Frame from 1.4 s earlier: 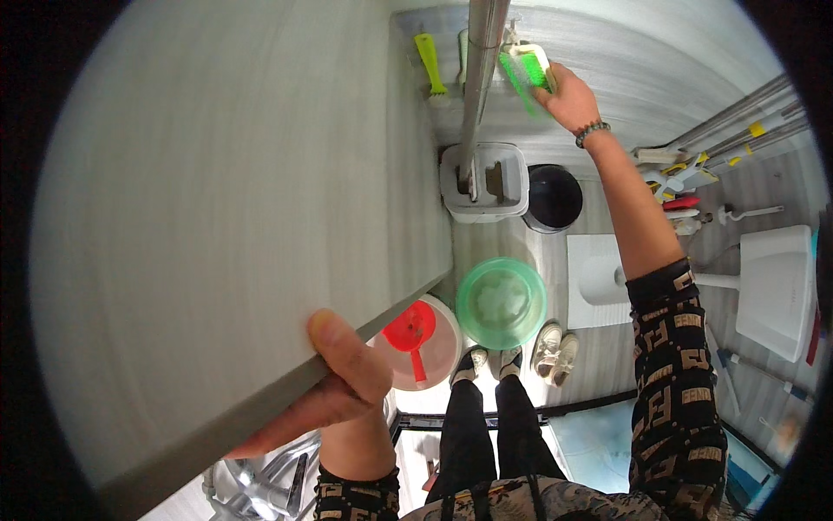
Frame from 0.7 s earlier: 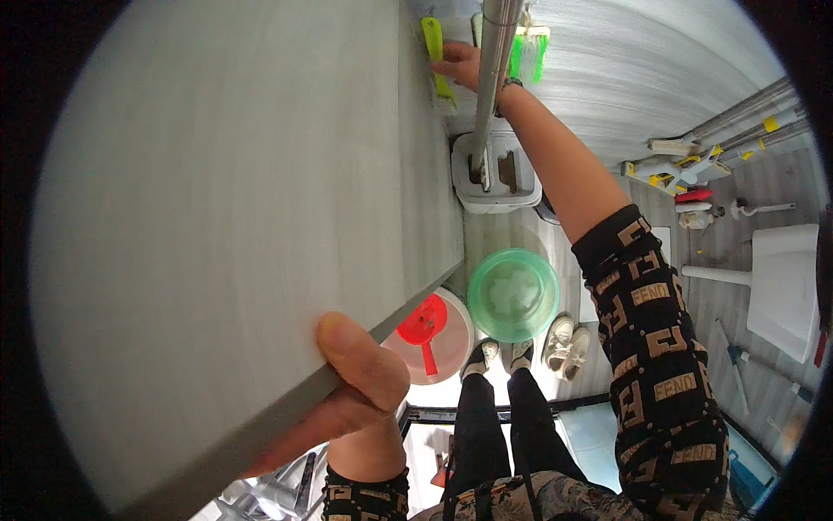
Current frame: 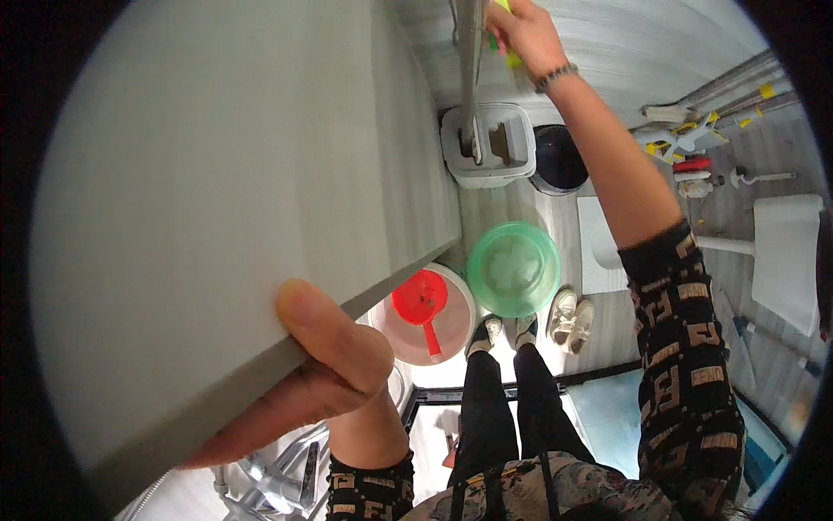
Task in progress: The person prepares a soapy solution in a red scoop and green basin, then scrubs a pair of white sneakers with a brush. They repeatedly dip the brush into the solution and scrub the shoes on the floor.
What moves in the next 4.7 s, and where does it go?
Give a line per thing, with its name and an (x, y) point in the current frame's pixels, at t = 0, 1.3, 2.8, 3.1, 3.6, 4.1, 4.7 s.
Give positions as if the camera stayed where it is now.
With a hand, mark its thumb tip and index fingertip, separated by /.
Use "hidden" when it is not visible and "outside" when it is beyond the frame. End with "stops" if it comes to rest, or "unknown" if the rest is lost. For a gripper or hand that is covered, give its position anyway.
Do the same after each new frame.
yellow-green long-handled brush: (509, 42) (563, 422) (440, 472) (429, 457) (453, 432) (479, 401) (513, 397)
small wooden stool: (450, 451) (450, 451) (466, 461) (456, 444) (465, 425) (478, 416) hidden
left hand: (283, 272)/(108, 420) (492, 327)/(470, 314) (513, 385)/(520, 376) (515, 383)/(523, 371) (525, 385)/(533, 370) (525, 386)/(524, 376) (526, 361)/(526, 347)
right hand: (491, 7)/(494, 25) (566, 424)/(563, 420) (463, 469)/(461, 465) (452, 446)/(451, 440) (462, 432)/(462, 430) (473, 408)/(471, 411) (513, 387)/(515, 384)

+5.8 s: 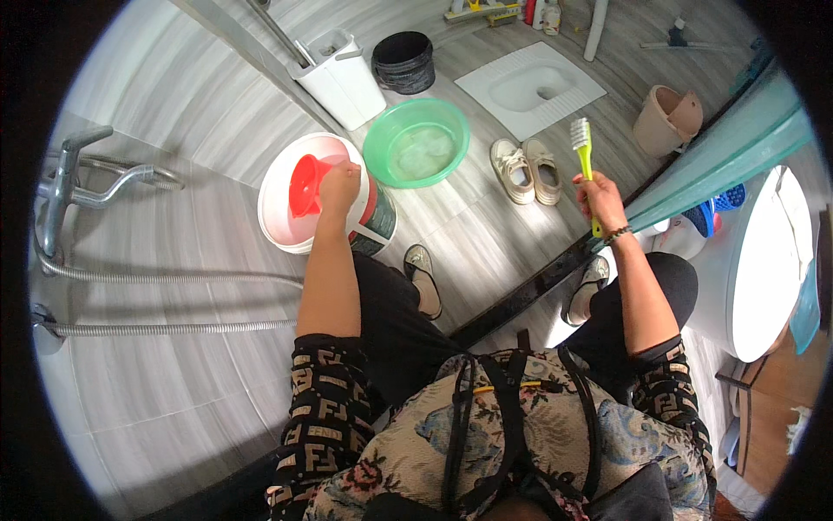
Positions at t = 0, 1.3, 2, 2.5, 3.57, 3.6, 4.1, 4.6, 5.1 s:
yellow-green long-handled brush: (587, 171) (542, 205) (528, 240) (522, 195) (498, 265) (495, 262) (492, 219) (417, 114) (397, 132)
red water scoop: (308, 186) (305, 170) (289, 123) (360, 70) (387, 83) (380, 86) (380, 92) (418, 81) (394, 82)
white sneaker: (512, 171) (512, 171) (512, 171) (512, 171) (474, 240) (471, 240) (459, 221) stops
white sneaker: (541, 171) (541, 171) (541, 171) (541, 171) (515, 230) (511, 229) (501, 219) stops
left hand: (358, 167)/(354, 168) (278, 189)/(294, 183) (308, 168)/(298, 163) (367, 121)/(361, 115) (382, 127)/(375, 123) (379, 126)/(372, 123) (380, 127)/(378, 120) (405, 110)/(420, 119) (397, 115)/(405, 124)
right hand: (584, 182)/(577, 183) (542, 219)/(549, 230) (533, 249)/(544, 249) (533, 198)/(529, 190) (504, 272)/(507, 272) (502, 270)/(505, 269) (493, 225)/(488, 234) (414, 124)/(419, 133) (446, 153)/(443, 163)

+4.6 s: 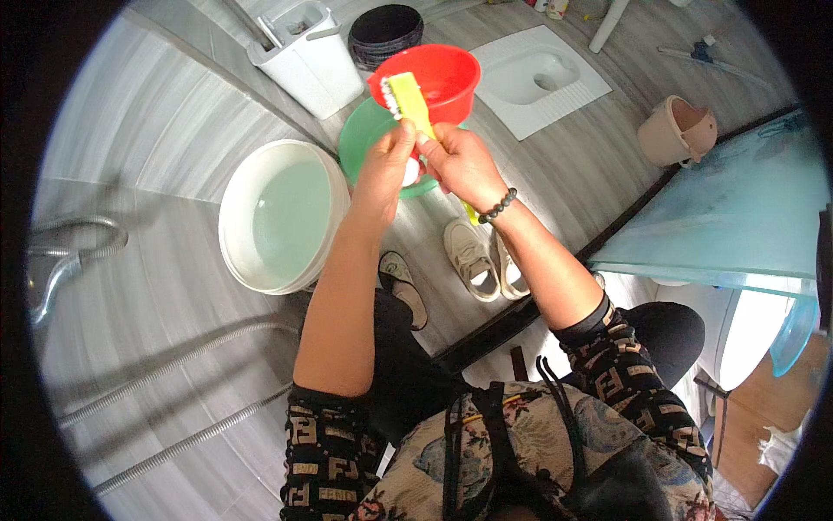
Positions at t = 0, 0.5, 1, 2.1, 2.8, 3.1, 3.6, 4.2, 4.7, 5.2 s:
yellow-green long-handled brush: (424, 128) (397, 151) (345, 156) (393, 157) (505, 175) (511, 175) (516, 180) (512, 184) (513, 183) (499, 182)
red water scoop: (432, 85) (392, 81) (349, 59) (374, 112) (508, 120) (512, 120) (519, 125) (519, 129) (521, 129) (500, 130)
green plastic basin: (377, 143) (377, 143) (377, 143) (513, 106) (595, 106) (596, 100) (599, 98) (601, 89) (601, 88) (578, 96)
left hand: (411, 124)/(428, 133) (397, 127)/(407, 138) (346, 138)/(354, 133) (394, 142)/(390, 150) (510, 169)/(514, 165) (514, 169)/(519, 164) (519, 174)/(523, 170) (516, 179)/(520, 174) (516, 177)/(520, 173) (502, 178)/(504, 173)
right hand: (421, 143)/(424, 152) (450, 168)/(445, 179) (438, 178)/(440, 192) (592, 150)/(593, 150) (653, 158)/(657, 160) (655, 149)/(658, 152) (659, 145)/(667, 144) (662, 140)/(666, 137) (659, 136)/(665, 136) (637, 141)/(638, 143)

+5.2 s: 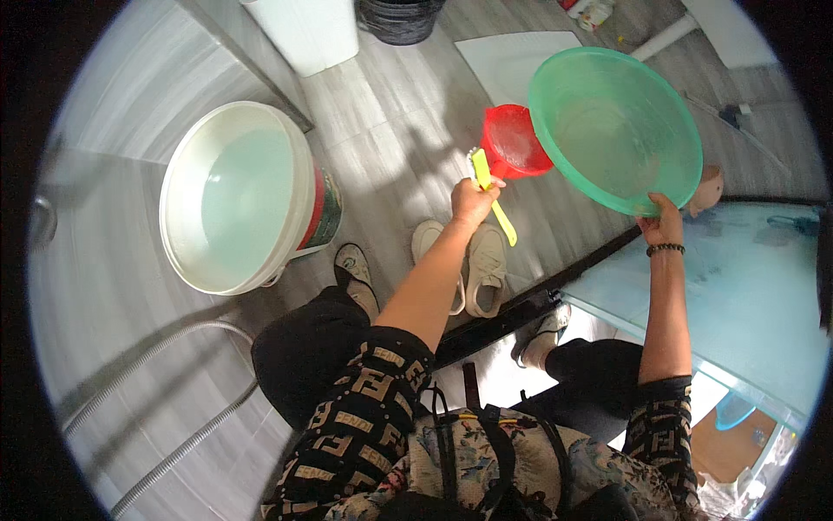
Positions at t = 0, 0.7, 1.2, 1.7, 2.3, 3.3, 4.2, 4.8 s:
yellow-green long-handled brush: (491, 193) (474, 186) (470, 199) (466, 211) (447, 235) (480, 278) (540, 280) (564, 259)
red water scoop: (515, 142) (500, 152) (491, 139) (498, 144) (547, 167) (574, 220) stops
green plastic basin: (614, 132) (378, 95) (376, 101) stops
white sneaker: (432, 254) (432, 254) (432, 254) (432, 254) (432, 254) (432, 254) (439, 260) (402, 226)
left hand: (495, 189)/(499, 185) (483, 202)/(487, 199) (474, 191)/(477, 193) (474, 197)/(477, 199) (456, 230)/(458, 228) (476, 256)/(484, 267) (439, 311)/(445, 294) (395, 269)/(398, 252)
right hand: (653, 192)/(652, 192) (403, 128)/(406, 130) (402, 150)/(404, 159) (472, 188)/(467, 198) (526, 214)/(524, 220) (471, 271)/(460, 272) (536, 277)/(532, 276) (556, 264)/(560, 251)

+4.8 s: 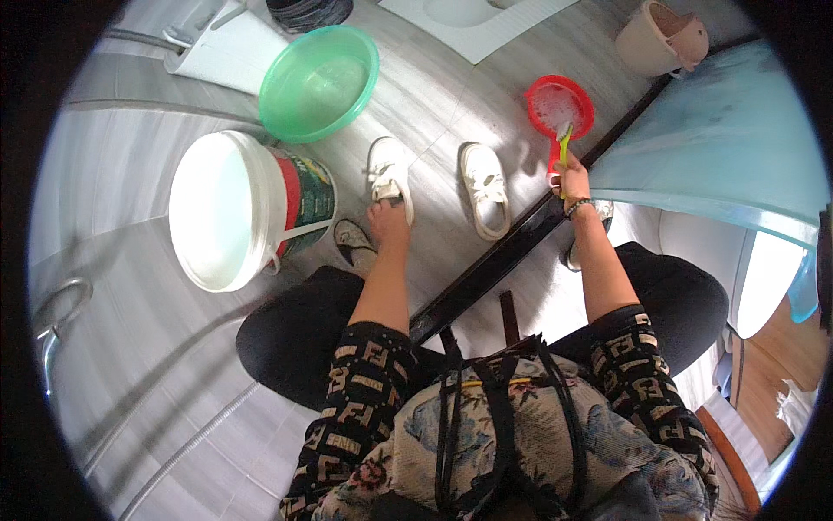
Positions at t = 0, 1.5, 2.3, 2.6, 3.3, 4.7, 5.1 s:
yellow-green long-handled brush: (564, 154) (491, 179) (564, 119) (547, 121) (486, 159) (504, 166) (499, 159)
white sneaker: (484, 190) (456, 165) (450, 160) (455, 157) (457, 156) (457, 148) (450, 139)
left hand: (400, 220)/(398, 204) (465, 171)/(465, 165) (461, 171)/(457, 166) (457, 162)/(457, 158) (463, 158)/(468, 158) (458, 147)/(460, 146) (454, 139)/(457, 139)
right hand: (556, 161)/(557, 147) (498, 197)/(495, 183) (563, 127)/(566, 122) (548, 131)/(548, 124) (494, 178)/(491, 164) (518, 186)/(514, 172) (508, 177)/(505, 166)

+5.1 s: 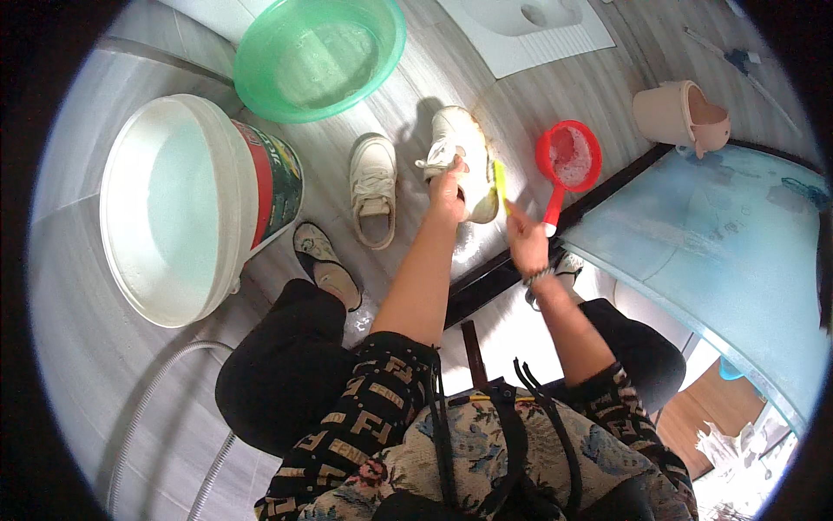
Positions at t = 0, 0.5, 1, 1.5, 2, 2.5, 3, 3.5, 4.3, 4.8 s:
yellow-green long-handled brush: (504, 195) (492, 180) (523, 148) (560, 164) (497, 196) (513, 201) (556, 175) (538, 165) (499, 181) (501, 174)
white sneaker: (461, 162) (461, 170) (480, 181) (454, 166) (453, 144) (452, 141) (459, 142) (448, 139) stops
left hand: (458, 157)/(459, 156) (466, 165)/(466, 165) (476, 176)/(472, 170) (447, 157)/(453, 156) (455, 149)/(460, 143) (444, 148)/(458, 142) (451, 144)/(458, 138) (449, 147)/(451, 139) (443, 154)/(455, 146) (439, 153)/(450, 144)
right hand: (510, 218)/(508, 204) (496, 208)/(495, 191) (525, 163)/(526, 154) (557, 176)/(558, 166) (501, 217)/(499, 200) (512, 225)/(513, 209) (549, 195)/(554, 185) (537, 186)/(539, 173) (501, 193)/(498, 183) (501, 198)/(499, 184)

